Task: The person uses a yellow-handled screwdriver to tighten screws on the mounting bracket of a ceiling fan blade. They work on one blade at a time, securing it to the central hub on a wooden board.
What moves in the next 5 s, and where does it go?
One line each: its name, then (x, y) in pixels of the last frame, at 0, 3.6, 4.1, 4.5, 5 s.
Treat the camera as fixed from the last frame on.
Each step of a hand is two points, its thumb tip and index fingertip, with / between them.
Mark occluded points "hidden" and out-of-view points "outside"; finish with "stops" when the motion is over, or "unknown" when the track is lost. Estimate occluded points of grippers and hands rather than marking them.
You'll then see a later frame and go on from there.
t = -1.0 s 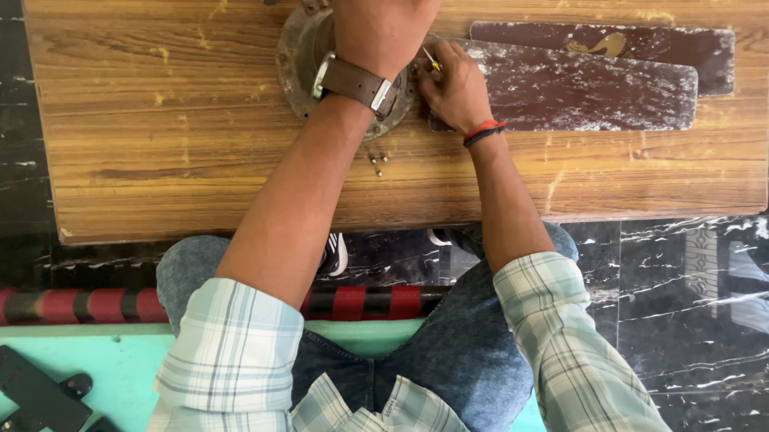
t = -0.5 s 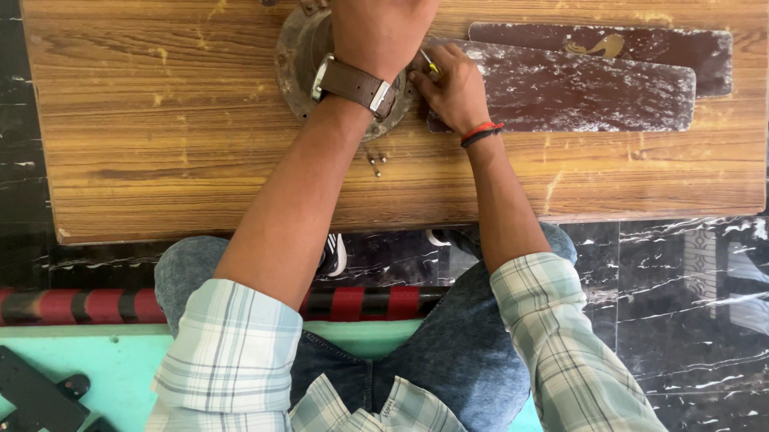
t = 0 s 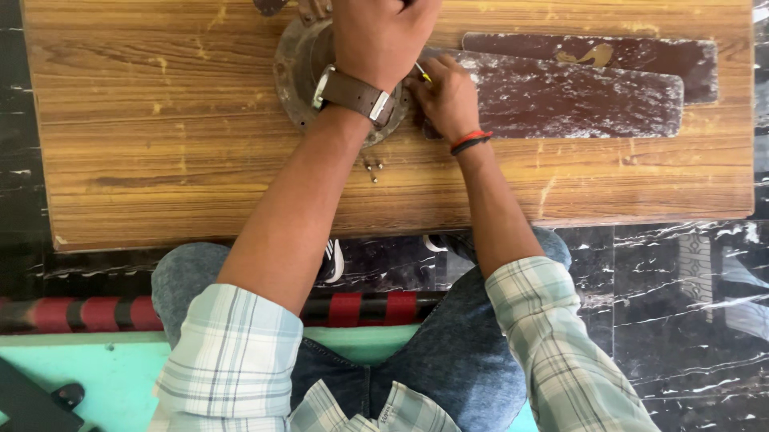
yellow-handled screwdriver: (424, 76) (456, 103) (437, 105) (428, 102) (452, 119)
left hand: outside/(409, 7) outside/(398, 9) outside/(432, 7) outside/(432, 1) outside
right hand: (409, 79)/(421, 71) (434, 108)/(437, 104) (426, 109)/(429, 94) (427, 106)/(425, 89) (437, 122)/(441, 122)

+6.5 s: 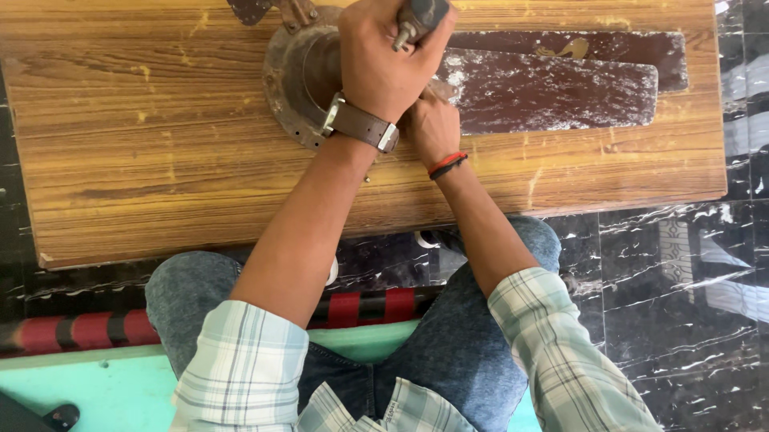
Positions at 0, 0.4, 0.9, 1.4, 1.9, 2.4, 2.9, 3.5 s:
right hand: (407, 113)/(408, 108) (404, 105)/(411, 102) (402, 105)/(411, 99) (404, 105)/(409, 100) (403, 109)/(410, 104) (404, 109)/(412, 102) (406, 101)/(413, 97) (436, 78)/(443, 80)

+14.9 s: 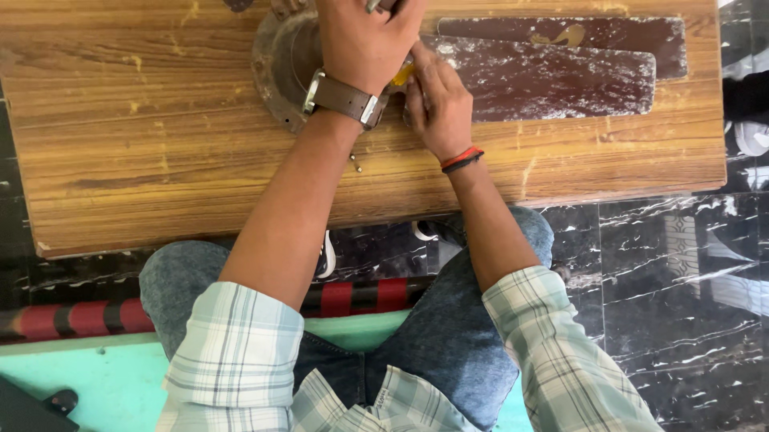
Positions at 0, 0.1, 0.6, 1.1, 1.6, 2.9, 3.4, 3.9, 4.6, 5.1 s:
right hand: (414, 76)/(417, 42) (413, 77)/(415, 43) (414, 72)/(416, 40) (414, 67)/(416, 36) (412, 74)/(412, 38) (409, 71)/(413, 35) (409, 68)/(414, 39) (405, 78)/(406, 51) (412, 71)/(422, 58) (400, 68)/(415, 61)

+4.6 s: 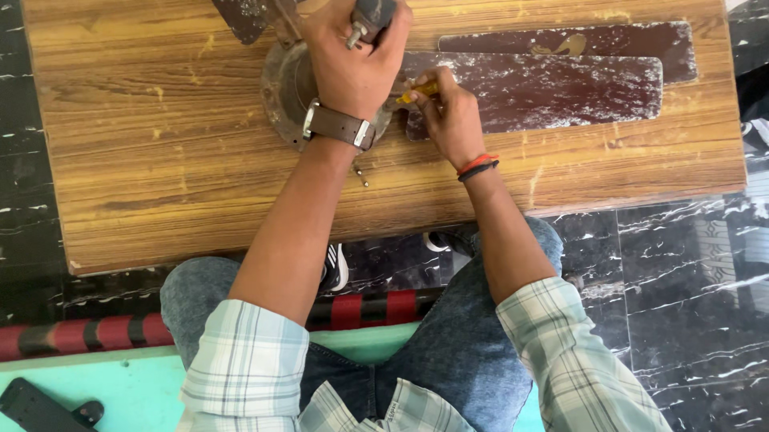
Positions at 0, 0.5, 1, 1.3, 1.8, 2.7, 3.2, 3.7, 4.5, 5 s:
left hand: (403, 0)/(380, 21) (408, 1)/(388, 13) outside/(383, 9) outside/(383, 10) outside/(384, 12) (406, 9)/(385, 19) (409, 12)/(384, 22) stops
right hand: (414, 93)/(423, 80) (403, 91)/(417, 83) (399, 93)/(419, 78) (406, 99)/(409, 74) (415, 93)/(420, 81) (418, 81)/(428, 71) (413, 85)/(423, 72) (404, 85)/(425, 78) (410, 91)/(416, 77) (410, 78)/(424, 70)

